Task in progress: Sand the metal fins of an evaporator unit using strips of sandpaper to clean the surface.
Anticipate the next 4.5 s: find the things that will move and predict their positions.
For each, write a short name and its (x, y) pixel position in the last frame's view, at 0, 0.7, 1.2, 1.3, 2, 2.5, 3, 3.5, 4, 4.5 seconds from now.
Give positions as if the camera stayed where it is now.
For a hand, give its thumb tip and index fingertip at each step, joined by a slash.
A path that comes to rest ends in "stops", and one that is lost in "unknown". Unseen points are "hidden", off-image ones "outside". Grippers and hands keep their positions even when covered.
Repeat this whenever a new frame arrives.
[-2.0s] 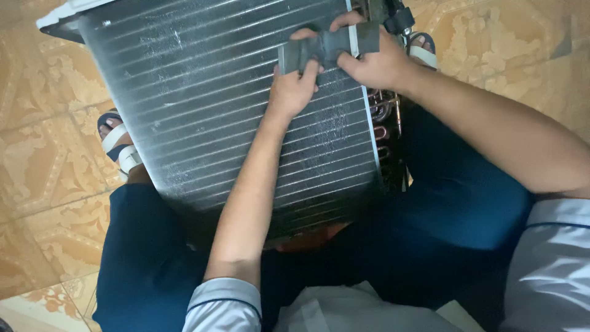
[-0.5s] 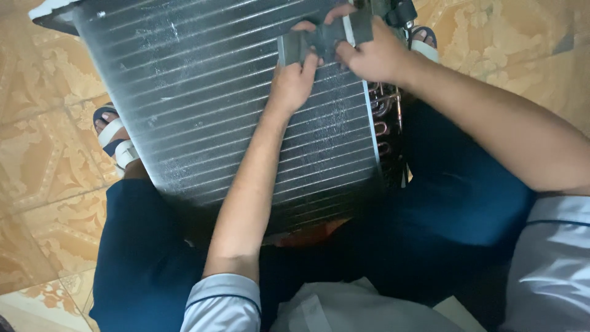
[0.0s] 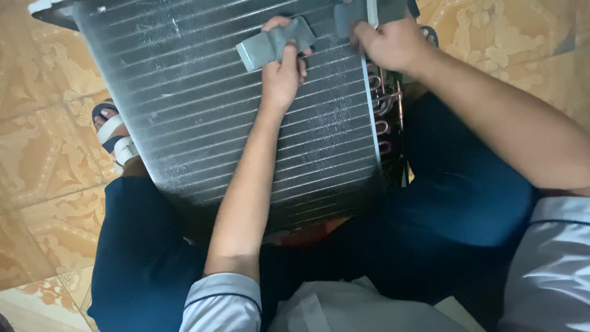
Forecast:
gray folded sandpaper strip: (275, 43) (296, 48) (299, 46) (299, 45) (301, 46) (304, 43) (288, 44) (292, 46) (299, 48) (300, 47)
gray sandpaper strip with white band: (369, 13) (355, 25) (353, 25) (353, 26) (352, 31) (350, 32) (362, 13) (357, 26) (355, 30) (352, 30)
left hand: (290, 45)/(286, 22) (310, 53)/(311, 28) (311, 51)/(314, 28) (313, 54)/(313, 50) (313, 57)/(310, 48) (315, 53)/(318, 31) (304, 48)/(301, 23) (306, 52)/(308, 27) (311, 55)/(312, 29) (312, 54)/(313, 27)
right hand: (362, 25)/(359, 40) (353, 39)/(336, 16) (351, 41)/(337, 16) (351, 39)/(337, 16) (350, 44)/(336, 21) (348, 45)/(333, 25) (356, 24)/(343, 2) (350, 40)/(340, 17) (348, 44)/(336, 21) (345, 42)/(335, 20)

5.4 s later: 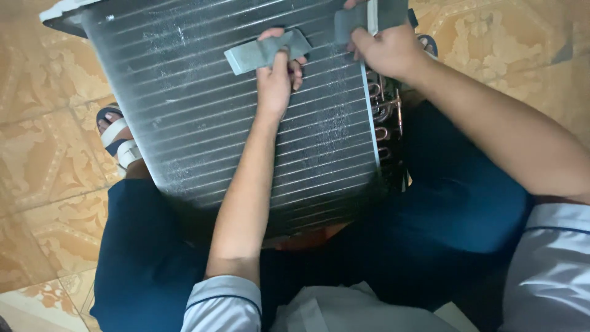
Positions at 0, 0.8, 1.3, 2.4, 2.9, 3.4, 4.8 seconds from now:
gray folded sandpaper strip: (267, 51) (295, 58) (298, 57) (277, 54) (294, 62) (297, 62) (306, 59)
gray sandpaper strip with white band: (371, 17) (352, 38) (351, 38) (372, 18) (361, 30) (356, 37) (355, 40)
left hand: (284, 52)/(279, 30) (310, 63)/(311, 43) (309, 61)/(310, 39) (291, 53)/(288, 32) (309, 65)/(308, 44) (313, 66)/(312, 43) (318, 65)/(318, 53)
right hand: (361, 32)/(349, 8) (347, 53)/(334, 32) (347, 51)/(333, 30) (365, 29)/(359, 47) (356, 47)/(343, 22) (348, 52)/(337, 32) (345, 53)/(336, 35)

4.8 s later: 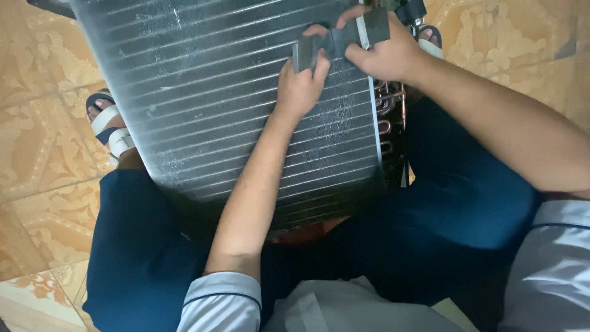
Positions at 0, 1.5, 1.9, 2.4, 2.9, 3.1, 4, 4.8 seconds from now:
gray folded sandpaper strip: (309, 51) (308, 51) (307, 47) (307, 44) (309, 44) (310, 43) (303, 42) (296, 48)
gray sandpaper strip with white band: (360, 31) (369, 25) (367, 25) (368, 21) (366, 23) (366, 24) (366, 19) (366, 32)
left hand: (322, 57)/(322, 44) (325, 54)/(326, 53) (324, 51)/(323, 27) (324, 50)/(323, 25) (325, 47)/(323, 25) (326, 45)/(326, 22) (321, 45)/(328, 50) (312, 61)/(318, 44)
right hand: (350, 45)/(341, 25) (360, 38)/(352, 18) (360, 39)/(348, 18) (361, 36)/(350, 15) (357, 35)/(347, 14) (353, 31)/(347, 14) (363, 36)/(348, 9) (360, 52)/(343, 33)

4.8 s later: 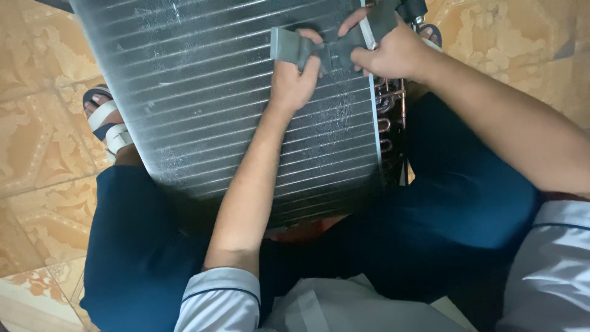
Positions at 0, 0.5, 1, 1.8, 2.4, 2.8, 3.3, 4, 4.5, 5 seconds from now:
gray folded sandpaper strip: (296, 47) (299, 46) (291, 49) (305, 41) (309, 36) (311, 34) (313, 29) (310, 47) (311, 47) (315, 51)
gray sandpaper strip with white band: (366, 32) (368, 26) (390, 11) (382, 13) (377, 14) (374, 16) (370, 14) (386, 8) (377, 14) (371, 16)
left hand: (312, 60)/(318, 43) (312, 59)/(320, 39) (312, 50)/(312, 30) (324, 42)/(314, 12) (324, 36)/(318, 6) (326, 37)/(317, 7) (327, 35)/(322, 6) (324, 48)/(316, 20) (325, 47)/(317, 21) (331, 52)/(322, 22)
right hand: (360, 52)/(343, 32) (361, 44)/(350, 20) (370, 10)/(375, 23) (370, 19)/(373, 17) (365, 20)/(364, 23) (362, 22)/(355, 11) (362, 20)/outside (375, 17)/(369, 24) (371, 25)/(359, 13) (366, 27)/(353, 3)

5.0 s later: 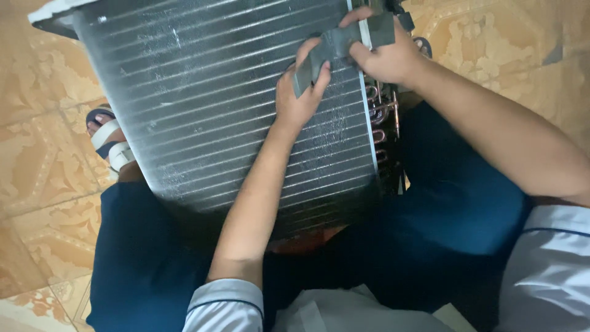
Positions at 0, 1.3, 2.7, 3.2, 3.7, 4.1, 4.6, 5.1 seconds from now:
gray folded sandpaper strip: (311, 67) (309, 56) (307, 50) (310, 50) (313, 44) (311, 45) (314, 33) (313, 35)
gray sandpaper strip with white band: (363, 34) (357, 35) (361, 34) (359, 34) (361, 29) (362, 32) (360, 27) (353, 26)
left hand: (326, 68)/(316, 41) (322, 63)/(322, 36) (321, 59)/(320, 34) (322, 60)/(325, 35) (324, 55)/(324, 38) (322, 59)/(320, 62) (326, 52)/(324, 24) (323, 51)/(323, 48)
right hand: (359, 44)/(346, 22) (355, 43)/(345, 28) (354, 46)/(340, 19) (352, 46)/(338, 21) (350, 41)/(339, 17) (351, 42)/(339, 19) (352, 41)/(338, 18) (348, 37)/(335, 16)

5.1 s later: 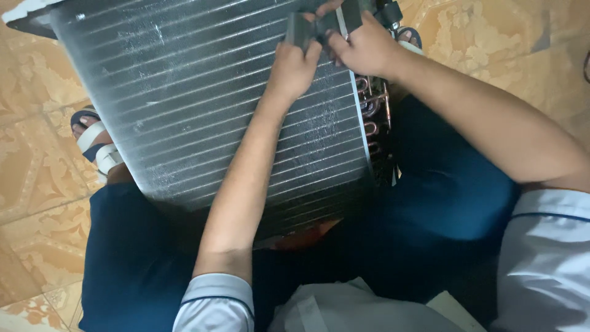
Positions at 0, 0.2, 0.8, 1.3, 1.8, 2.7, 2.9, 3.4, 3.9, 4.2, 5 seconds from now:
gray folded sandpaper strip: (301, 30) (292, 36) (281, 45) (291, 47) (292, 46) (292, 46) (291, 43) (295, 48) (274, 45) (282, 47) (289, 46)
gray sandpaper strip with white band: (339, 20) (339, 24) (354, 16) (349, 21) (346, 24) (342, 25) (345, 23) (342, 28) (364, 5) (351, 19) (346, 22)
left hand: (311, 46)/(311, 43) (306, 50)/(307, 46) (298, 51)/(303, 48) (307, 52)/(307, 28) (307, 53)/(307, 28) (305, 56)/(304, 28) (307, 54)/(306, 28) (309, 54)/(311, 27) (291, 47)/(300, 49) (300, 51)/(297, 26) (303, 55)/(307, 63)
right hand: (335, 31)/(321, 10) (335, 32)/(321, 12) (344, 23)/(334, 2) (340, 31)/(326, 12) (338, 36)/(324, 16) (338, 39)/(323, 19) (340, 36)/(325, 16) (333, 40)/(319, 25) (356, 21)/outside (342, 30)/(325, 12) (339, 35)/(323, 15)

